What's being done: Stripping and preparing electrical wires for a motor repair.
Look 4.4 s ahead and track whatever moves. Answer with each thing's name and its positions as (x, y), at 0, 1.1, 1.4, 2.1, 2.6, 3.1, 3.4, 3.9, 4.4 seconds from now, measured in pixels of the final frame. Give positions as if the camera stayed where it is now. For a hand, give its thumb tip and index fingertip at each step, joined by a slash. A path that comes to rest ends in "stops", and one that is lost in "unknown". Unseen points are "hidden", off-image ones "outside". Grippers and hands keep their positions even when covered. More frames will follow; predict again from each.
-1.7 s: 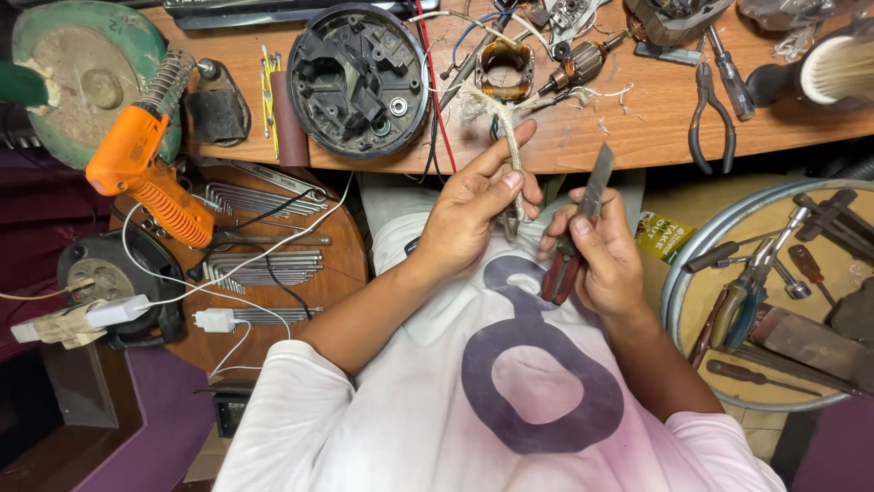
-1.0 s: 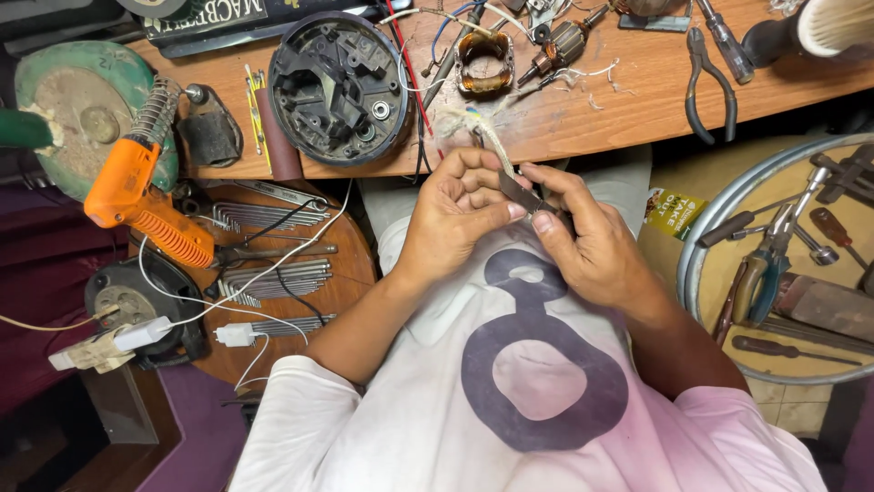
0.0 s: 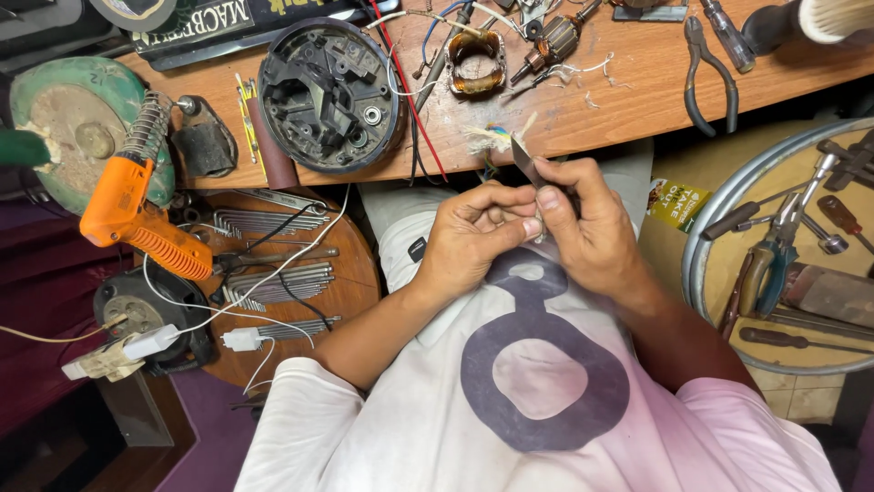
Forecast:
red-handled utility knife: (534, 174) (548, 179) (537, 185) (533, 184) (529, 196) (529, 193) (521, 183) stops
frayed white braided cable: (516, 148) (536, 160) (525, 151) (521, 157) (519, 158) (521, 159) (517, 157) (529, 154) (519, 155)
left hand: (539, 228)/(534, 196) (546, 217)/(541, 171) (533, 218)/(530, 177) (531, 217)/(530, 192) (518, 206)/(516, 166) (522, 206)/(521, 180) (523, 205)/(523, 189) (527, 202)/(519, 160) (524, 206)/(522, 178)
right hand: (555, 191)/(543, 166) (561, 184)/(541, 159) (549, 200)/(540, 143) (543, 202)/(534, 165) (549, 210)/(539, 160) (536, 206)/(531, 159) (537, 203)/(533, 174) (551, 204)/(543, 156) (538, 201)/(529, 163)

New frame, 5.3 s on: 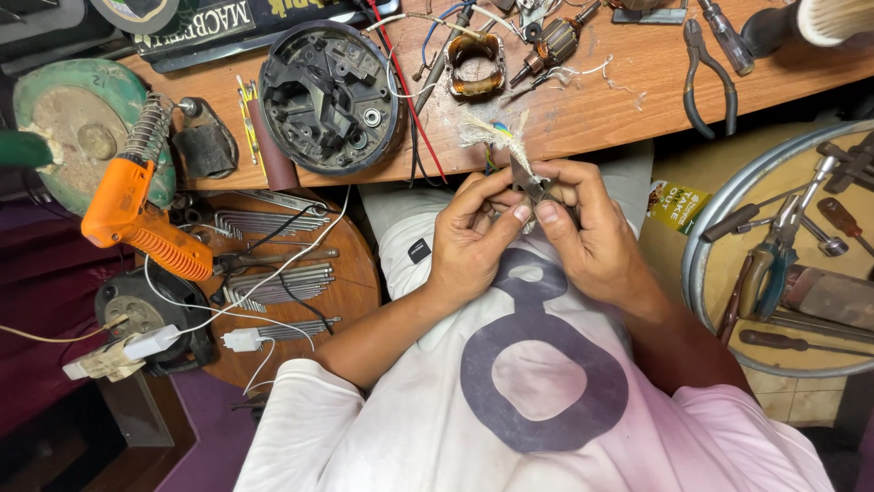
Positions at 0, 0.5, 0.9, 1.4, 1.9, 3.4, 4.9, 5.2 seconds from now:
red-handled utility knife: (533, 187) (546, 191) (533, 188) (533, 174) (531, 185) (522, 191) (580, 189) (573, 176)
frayed white braided cable: (522, 159) (533, 169) (525, 158) (520, 158) (523, 159) (515, 162) (532, 171) (539, 172)
left hand: (526, 209)/(517, 166) (531, 214)/(525, 171) (525, 210)/(517, 165) (529, 214)/(523, 172) (523, 216)/(510, 162) (516, 206)/(517, 178) (529, 212)/(518, 165) (536, 219)/(532, 188)
right hand: (540, 198)/(531, 159) (563, 190)/(544, 160) (546, 202)/(535, 160) (547, 193)/(537, 168) (546, 204)/(535, 164) (535, 210)/(529, 174) (539, 197)/(546, 171) (543, 191)/(543, 203)

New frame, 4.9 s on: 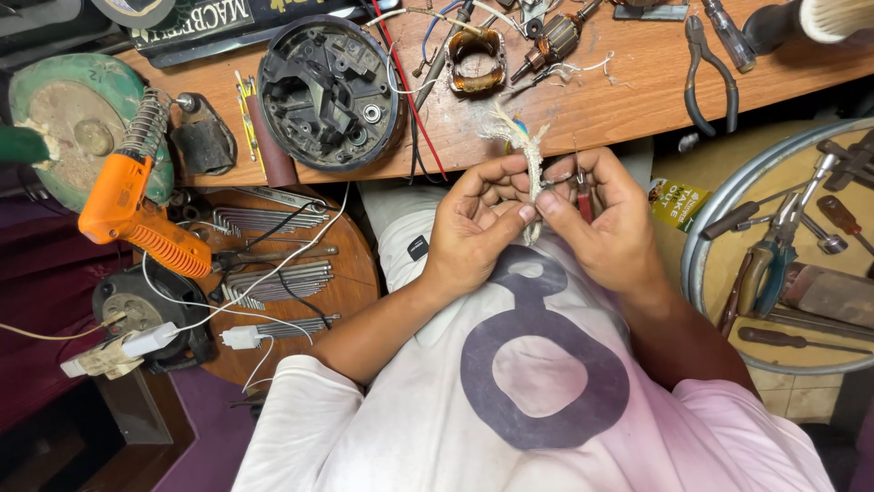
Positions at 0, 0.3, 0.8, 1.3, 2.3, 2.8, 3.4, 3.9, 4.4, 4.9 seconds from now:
red-handled utility knife: (582, 189) (576, 176) (584, 191) (584, 182) (584, 165) (605, 177) (590, 172) (614, 170) (587, 201) (542, 196)
frayed white braided cable: (534, 171) (541, 172) (548, 171) (542, 165) (545, 166) (545, 162) (554, 170) (549, 169) (523, 159) (515, 156)
left hand: (531, 211)/(520, 164) (538, 218)/(534, 187) (526, 210)/(531, 186) (533, 206)/(530, 176) (536, 204)/(538, 172) (533, 202)/(532, 174) (537, 214)/(542, 187) (527, 213)/(533, 183) (512, 195)/(516, 167) (513, 189)/(512, 161)
right hand: (541, 197)/(548, 171) (545, 191)/(545, 202) (580, 180)/(571, 186) (542, 187)/(544, 188) (554, 168)/(553, 177) (547, 178)/(564, 155) (556, 191)/(569, 152) (567, 190)/(586, 152) (598, 174)/(586, 139) (554, 217)/(535, 188)

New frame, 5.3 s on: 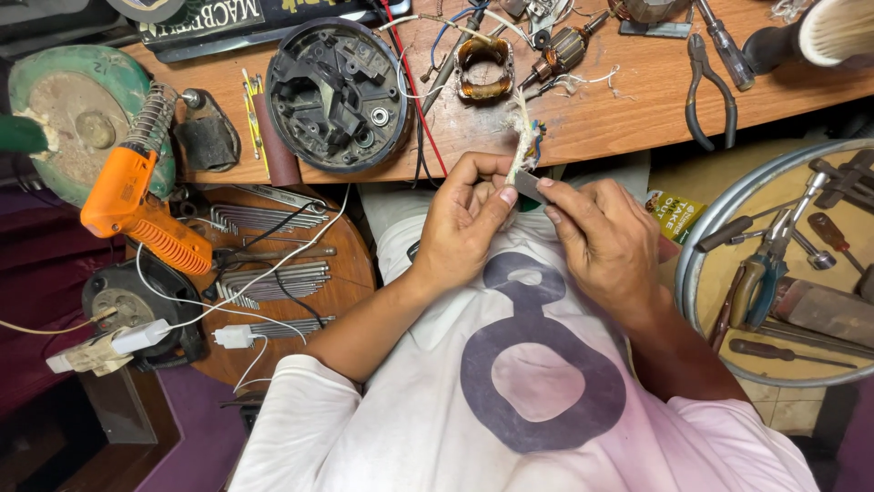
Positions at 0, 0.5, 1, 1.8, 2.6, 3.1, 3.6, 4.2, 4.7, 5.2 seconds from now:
red-handled utility knife: (544, 194) (555, 168) (540, 198) (653, 118) (537, 199) (569, 227) (548, 201) (539, 192) stops
frayed white braided cable: (519, 159) (521, 165) (520, 160) (535, 176) (525, 160) (528, 172) (518, 162) (516, 158) (521, 156) (529, 153)
left hand: (513, 193)/(517, 166) (529, 188)/(515, 174) (509, 191)/(518, 163) (516, 207)/(525, 193) (528, 203)/(521, 173) (524, 202)/(522, 174) (511, 189)/(512, 163) (519, 193)/(511, 166) (517, 182)/(514, 156) (512, 189)/(516, 160)
right hand: (551, 207)/(542, 183) (569, 198)/(563, 167) (553, 218)/(535, 191) (659, 141)/(663, 109) (543, 208)/(538, 169) (572, 186)/(544, 172) (558, 217)/(542, 184) (549, 205)/(538, 178) (551, 203)/(541, 169) (547, 208)/(539, 166)

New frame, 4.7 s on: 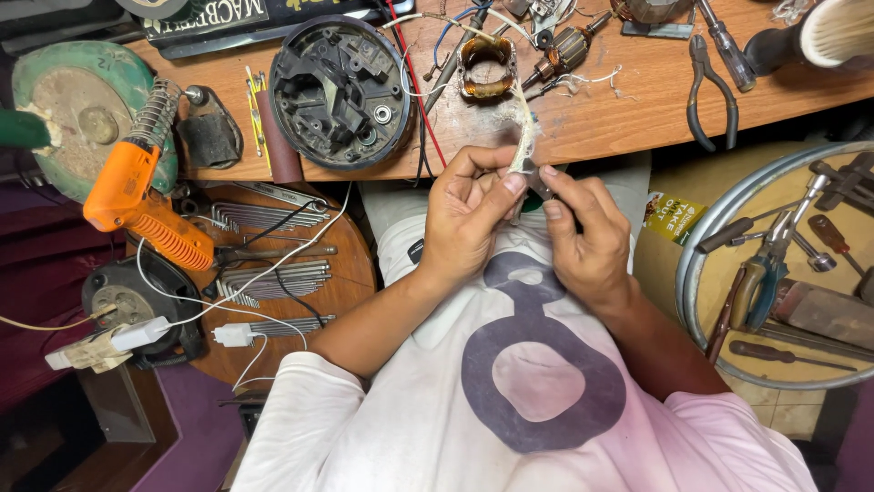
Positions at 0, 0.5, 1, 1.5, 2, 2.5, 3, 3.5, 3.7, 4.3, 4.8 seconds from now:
red-handled utility knife: (542, 189) (542, 193) (536, 181) (543, 185) (560, 205) (530, 176) (566, 214) (544, 194) (541, 189) (567, 191) (557, 195)
frayed white braided cable: (522, 154) (530, 152) (527, 149) (535, 156) (541, 167) (523, 159) (536, 166) (532, 164) (531, 163) (524, 160) (523, 154)
left hand: (517, 181)/(514, 155) (512, 188)/(517, 159) (523, 195)/(521, 170) (525, 196)/(523, 171) (531, 201)/(533, 175) (527, 198)/(529, 181) (525, 197)/(528, 176) (525, 198)/(529, 182) (524, 196)/(530, 183) (513, 187)/(522, 172) (513, 191)/(520, 166)
right hand: (551, 202)/(542, 168) (548, 207)/(540, 165) (550, 192)/(538, 159) (555, 203)/(549, 159) (572, 185)/(556, 147) (546, 199)/(538, 162) (572, 173)/(552, 170) (559, 200)/(546, 170) (554, 200)/(546, 169) (579, 191)/(570, 148) (555, 207)/(550, 164)

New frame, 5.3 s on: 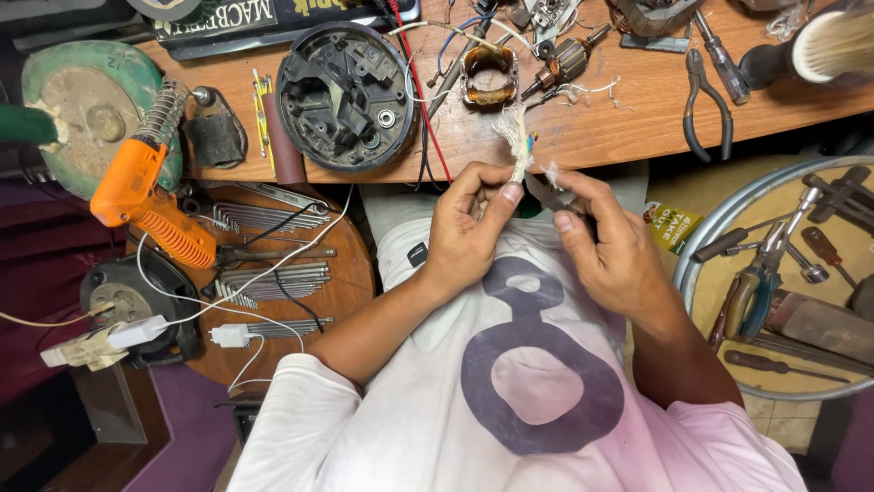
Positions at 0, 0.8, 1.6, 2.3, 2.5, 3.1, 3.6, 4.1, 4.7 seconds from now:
red-handled utility knife: (552, 198) (580, 158) (573, 136) (580, 140) stops
frayed white braided cable: (520, 160) (494, 165) (509, 188) (526, 189) (538, 193) (537, 197) (534, 188) (540, 189) (529, 195)
left hand: (515, 186)/(518, 172) (489, 191)/(492, 182) (499, 217)/(507, 210) (519, 218)/(525, 206) (521, 218)/(533, 211) (530, 222)/(535, 211) (524, 212)/(526, 203) (530, 215)/(529, 203) (524, 214)/(519, 204)
right hand: (561, 211)/(553, 168) (560, 166)/(574, 134) (540, 144)/(538, 139) (530, 202)/(542, 198) (551, 198)/(547, 209) (545, 212)/(570, 195) (546, 229)/(573, 202) (544, 205)/(569, 182) (542, 211)/(568, 201)

